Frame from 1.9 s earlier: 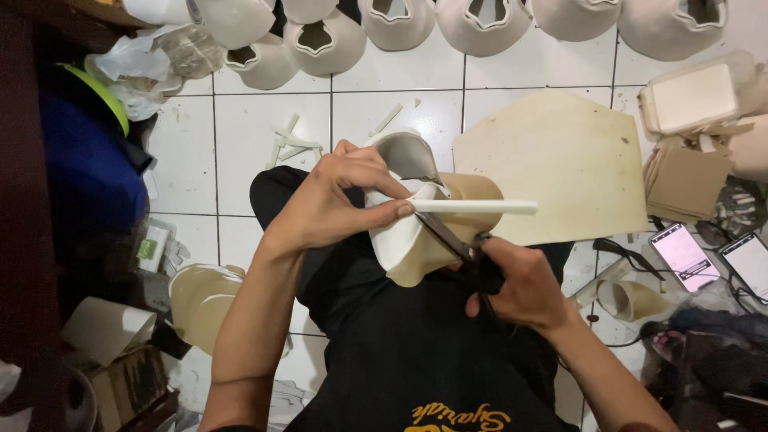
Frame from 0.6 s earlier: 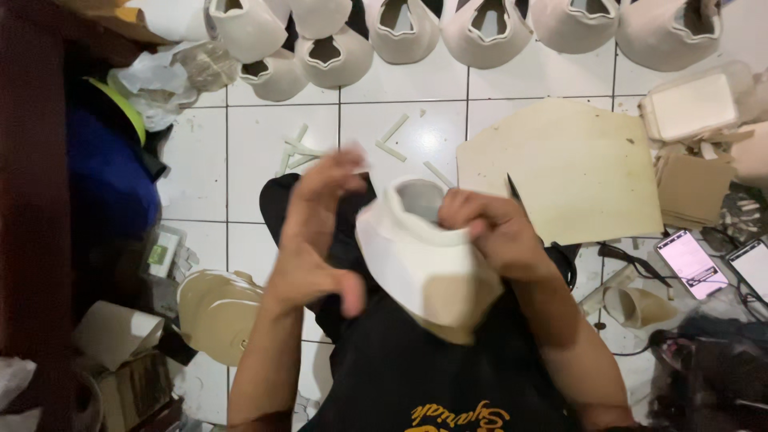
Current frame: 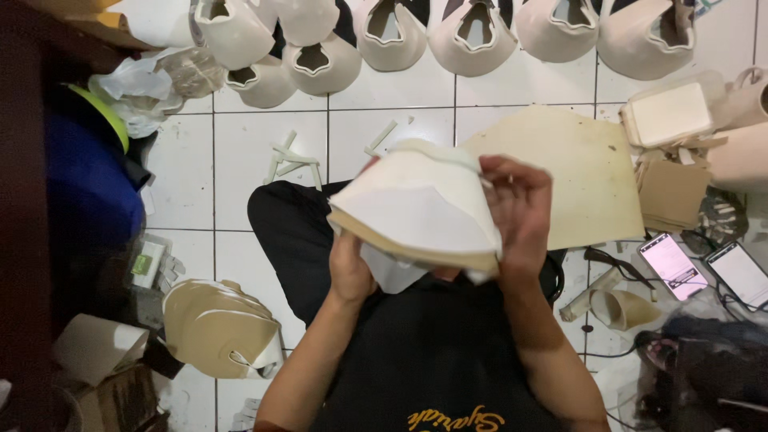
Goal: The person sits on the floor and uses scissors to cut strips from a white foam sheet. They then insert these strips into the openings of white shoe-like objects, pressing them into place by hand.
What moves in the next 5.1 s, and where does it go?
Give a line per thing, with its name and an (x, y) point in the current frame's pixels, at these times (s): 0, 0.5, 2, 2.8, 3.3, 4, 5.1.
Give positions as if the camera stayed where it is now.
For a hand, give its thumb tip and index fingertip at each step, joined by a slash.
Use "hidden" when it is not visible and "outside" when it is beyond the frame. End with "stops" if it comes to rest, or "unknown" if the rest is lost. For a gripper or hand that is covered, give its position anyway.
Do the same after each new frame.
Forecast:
black scissors: (552, 274) (552, 274) (552, 274) (552, 274) (537, 250) (526, 232) (509, 292)
white shoe upper: (418, 216) (419, 232) (416, 199) (435, 195) outside outside hidden
left hand: (369, 224)/(371, 186) (371, 210)/(394, 166) (300, 189)/(357, 163) (396, 202)/(404, 183) outside (448, 229)/(444, 234) (483, 237)/(475, 215)
right hand: (489, 207)/(511, 174) (477, 242)/(444, 231) (503, 223)/(492, 221) (462, 200)/(436, 195) (516, 193)/(497, 194) (514, 278)/(538, 258) (506, 313)/(505, 340)

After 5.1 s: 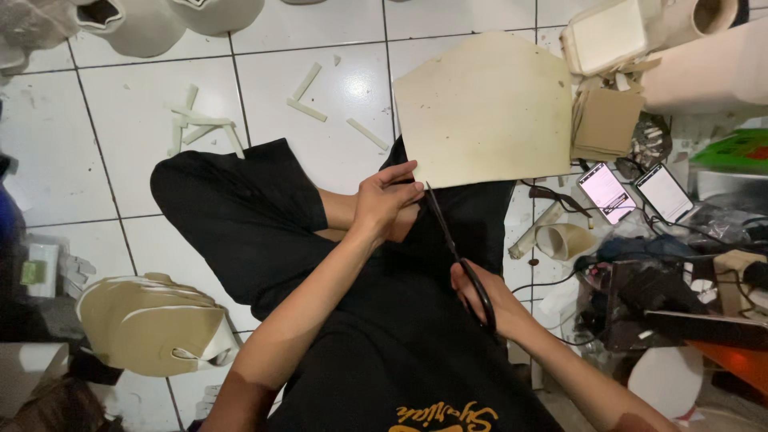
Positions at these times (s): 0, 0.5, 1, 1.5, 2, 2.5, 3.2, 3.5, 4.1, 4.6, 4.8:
black scissors: (456, 254) (446, 244) (446, 239) (446, 239) (443, 248) (441, 243) (433, 240) (432, 233) (428, 216) (422, 206) (419, 204)
cream foam sheet: (484, 114) (485, 112) (484, 111) (487, 111) (476, 124) (473, 129) (465, 131) stops
long white foam strip: hidden hidden hidden hidden hidden (415, 202) (412, 207) (411, 205) (407, 193) (404, 187) (400, 188)
left hand: (426, 194)/(416, 171) (428, 199)/(417, 174) (427, 199)/(414, 174) (429, 191)/(415, 167) (417, 207)/(407, 184) (416, 203)/(401, 182) (407, 198)/(388, 171) (407, 195)/(391, 172) (398, 183)/(380, 165) (394, 176)/(376, 155) (392, 177)/(374, 154)
right hand: (455, 274)/(457, 298) (439, 264)/(447, 287) (442, 257)/(451, 288) (442, 258)/(449, 292) (442, 264)/(448, 298) (438, 261)/(448, 293) (435, 259)/(447, 290) (428, 250)/(442, 286) (420, 235)/(432, 266) (415, 220)/(430, 257) (414, 216)/(431, 257)

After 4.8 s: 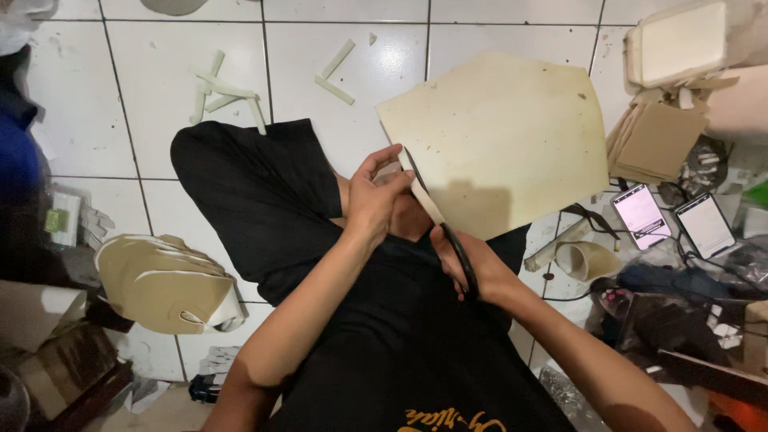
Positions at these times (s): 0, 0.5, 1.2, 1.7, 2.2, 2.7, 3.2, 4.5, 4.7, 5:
black scissors: (439, 221) (433, 213) (427, 202) (420, 197) (413, 180) (407, 177) (423, 195) (405, 204) (400, 215) (444, 187)
cream foam sheet: (497, 140) (499, 140) (500, 140) (497, 140) (496, 140) (497, 147) (507, 165) stops
long white foam strip: (421, 193) (419, 185) (406, 168) (399, 167) (392, 174) (390, 174) (311, 168) (367, 189) (361, 196) (350, 202)
left hand: (415, 181)/(398, 154) (408, 174)/(391, 148) (396, 152)/(379, 128) (391, 151)/(369, 127) (391, 159)/(371, 133) (391, 163)/(370, 137) (274, 110)/(242, 83) (361, 145)/(363, 142) (355, 154)/(356, 153) (322, 160)/(313, 137)
right hand: (432, 228)/(443, 272) (428, 225)/(441, 263) (419, 221)/(440, 262) (419, 231)/(432, 241) (408, 196)/(418, 220) (401, 201)/(414, 237) (418, 238)/(433, 218) (387, 256)/(416, 234) (382, 255)/(407, 243) (444, 234)/(459, 225)

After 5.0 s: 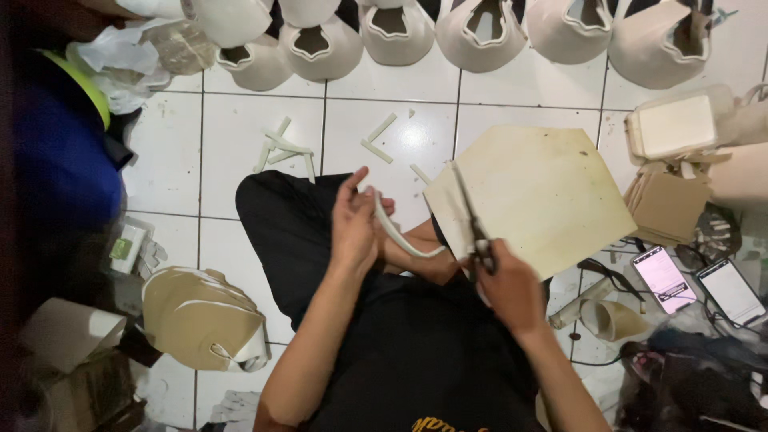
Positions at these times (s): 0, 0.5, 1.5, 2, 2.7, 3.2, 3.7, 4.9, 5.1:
black scissors: (475, 228) (507, 230) (511, 236) (485, 252) (499, 237) (496, 260) hidden (488, 325) (488, 325)
white shoe upper: (204, 319) (204, 319) (204, 319) (204, 319) (170, 321) (25, 329) (425, 310) (373, 319) (382, 315)
long white foam strip: (394, 234) (462, 235) (517, 307) (491, 279) (487, 250) (486, 304) (501, 237) (469, 310) (452, 330)
left hand: (374, 196)/(367, 179) (462, 244)/(464, 226) (297, 134)/(293, 117) (289, 354)/(233, 371) (160, 286)/(146, 296) (24, 288)/(17, 282) (390, 216)/(421, 210) (410, 317)/(408, 286) (416, 348)/(429, 317)
right hand: (475, 270)/(489, 264) (474, 255)/(495, 217) (527, 248)/(527, 248) (479, 258)/(479, 259) (489, 242)/(485, 245) (486, 251)/(490, 265) (482, 273)/(479, 250) (461, 325)/(463, 307) (444, 344)/(439, 325)

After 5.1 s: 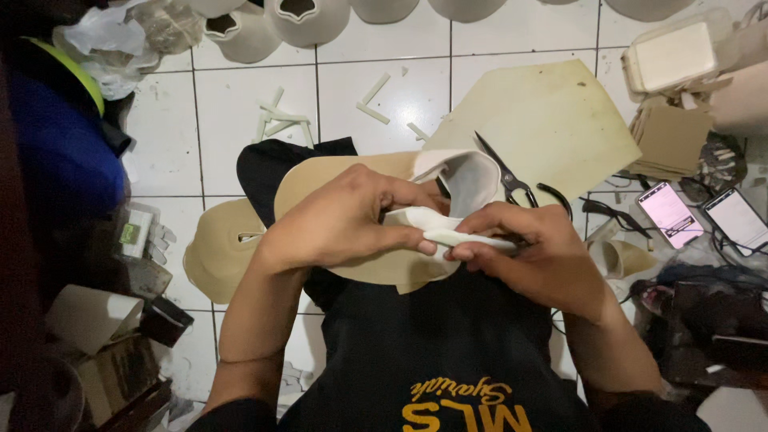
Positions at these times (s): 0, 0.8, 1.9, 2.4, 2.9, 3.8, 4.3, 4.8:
white shoe upper: (402, 216) (407, 225) (409, 245) (406, 250) (405, 249) (419, 240) (418, 243) (429, 251)
long white foam strip: (472, 240) (477, 261) (481, 271) (489, 264) (488, 264) (487, 251) (483, 252) (477, 251)
left hand: (437, 254)/(448, 226) (440, 291)/(459, 260) (438, 284)/(452, 273) (459, 276)/(462, 269) (460, 277)/(459, 269) (457, 262)/(460, 254) (456, 265)/(456, 258) (454, 261)/(442, 257)
right hand: (464, 260)/(457, 243) (461, 277)/(464, 276) (454, 292)/(474, 281) (464, 286)/(481, 273) (452, 287)/(483, 273) (465, 270)/(482, 260) (462, 275)/(473, 262) (469, 271)/(480, 267)

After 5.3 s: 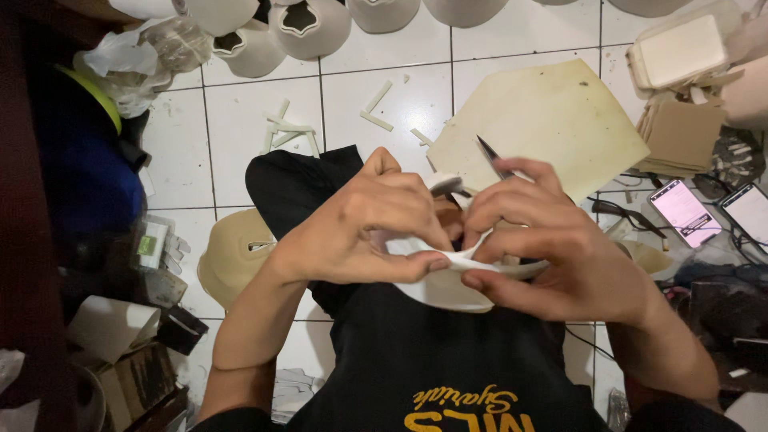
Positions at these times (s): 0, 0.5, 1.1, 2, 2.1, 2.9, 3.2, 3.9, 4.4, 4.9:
white shoe upper: (438, 252) (438, 245) (438, 261) (433, 242) (431, 240) (434, 227) (442, 214) (440, 231) (457, 246) (461, 268)
long white foam strip: (478, 264) (474, 266) (468, 271) (466, 256) (464, 252) (469, 278) (463, 270) (460, 280) (489, 291) (490, 285)
left hand: (450, 272)/(447, 269) (446, 276)/(449, 272) (446, 282)/(447, 281) (438, 272)/(443, 267) (438, 267)/(433, 257) (446, 260)/(424, 259) (436, 247)/(414, 254) (440, 265)/(439, 244) (452, 271)/(438, 262) (443, 277)/(434, 264)
right hand: (463, 291)/(477, 281) (458, 296)/(475, 282) (447, 299)/(467, 284) (457, 288)/(455, 263) (450, 279)/(456, 261) (470, 312)/(465, 295) (461, 294)/(453, 280) (465, 317)/(451, 297) (465, 238)/(443, 251) (463, 271)/(446, 259)

